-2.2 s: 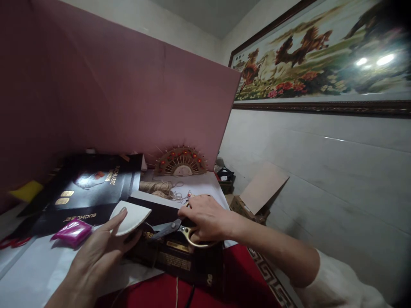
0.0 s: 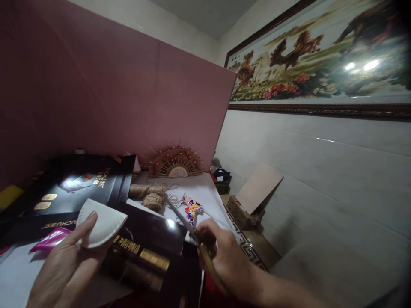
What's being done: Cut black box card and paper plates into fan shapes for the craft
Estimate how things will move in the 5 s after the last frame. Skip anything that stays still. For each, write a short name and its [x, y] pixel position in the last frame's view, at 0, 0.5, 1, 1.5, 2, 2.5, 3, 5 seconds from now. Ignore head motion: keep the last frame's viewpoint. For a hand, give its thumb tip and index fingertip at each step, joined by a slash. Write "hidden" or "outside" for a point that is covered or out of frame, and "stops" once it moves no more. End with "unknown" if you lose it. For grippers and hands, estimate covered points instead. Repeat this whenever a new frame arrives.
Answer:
gold-handled scissors: [198, 240] [184, 276] [184, 273] [180, 272] [177, 275] [174, 283] [172, 282] [170, 276]
black box card with gold lettering: [148, 250] [159, 238] stops
white paper plate half: [103, 223] [110, 224] [117, 224] [123, 225] [120, 225] [120, 226] [112, 228] [135, 244]
right hand: [198, 255]/[194, 240] [204, 300]/[187, 283] [199, 284]/[184, 284] [205, 272]/[175, 287] [197, 290]/[174, 288] outside/[178, 288] [198, 286]/[170, 298] outside/[169, 282]

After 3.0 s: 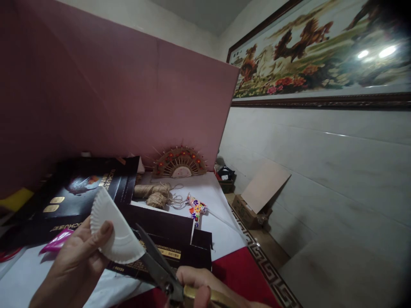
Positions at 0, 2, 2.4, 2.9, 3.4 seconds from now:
gold-handled scissors: [177, 289] [175, 280] [178, 277] [175, 268] [172, 265]
white paper plate half: [116, 231] [139, 247] [140, 252] [147, 262] [146, 261]
left hand: [128, 232]/[118, 204] [124, 220]/[117, 218] [126, 218]/[129, 216] [138, 227]/[133, 243] [139, 229]/[132, 244]
right hand: [204, 295]/[175, 304] outside/[174, 286] outside/[178, 285] outside/[170, 265] outside/[167, 263]

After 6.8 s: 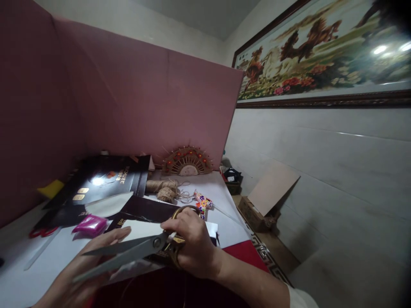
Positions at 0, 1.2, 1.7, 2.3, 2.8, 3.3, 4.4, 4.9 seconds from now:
gold-handled scissors: [161, 243] [189, 217] [175, 225] [174, 225] [174, 225] [172, 225] [165, 208] [183, 198]
black box card with gold lettering: [153, 219] [153, 219] [153, 219] [153, 219] [153, 219] [153, 219] [153, 219] [157, 235]
white paper plate half: hidden [152, 213] [152, 223] [153, 235] [156, 238] [155, 239] hidden [160, 205]
right hand: [167, 242]/[162, 229] [176, 236]/[184, 225] [171, 233]/[172, 236] [176, 229]/[171, 238] [175, 228]/[171, 239] [171, 233]/[172, 244] [170, 218]/[166, 207] [169, 211]/[179, 202]

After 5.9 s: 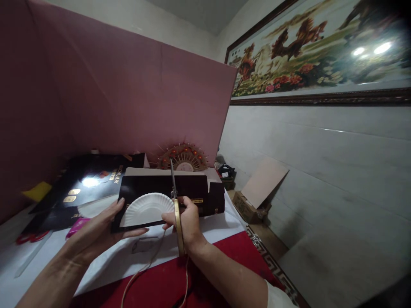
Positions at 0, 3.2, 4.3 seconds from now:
gold-handled scissors: [175, 198] [166, 222] [166, 222]
black box card with gold lettering: [167, 195] [173, 185] [174, 184]
white paper plate half: [148, 210] [152, 206] [158, 200]
left hand: [132, 204]/[136, 197] [145, 204]/[140, 201] [139, 203]/[143, 197]
right hand: [163, 216]/[170, 201] [174, 202]/[169, 217] [180, 199]/[170, 215]

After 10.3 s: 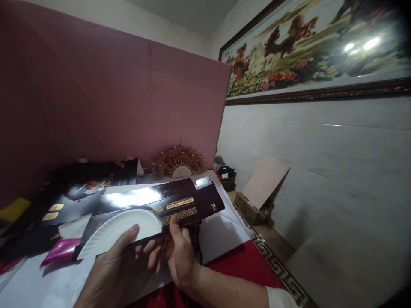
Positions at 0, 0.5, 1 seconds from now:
left hand: [147, 229]/[147, 238] [147, 230]/[147, 236] [147, 230]/[138, 248]
right hand: [178, 213]/[155, 231] [172, 215]/[152, 245] [155, 227]/[150, 244]

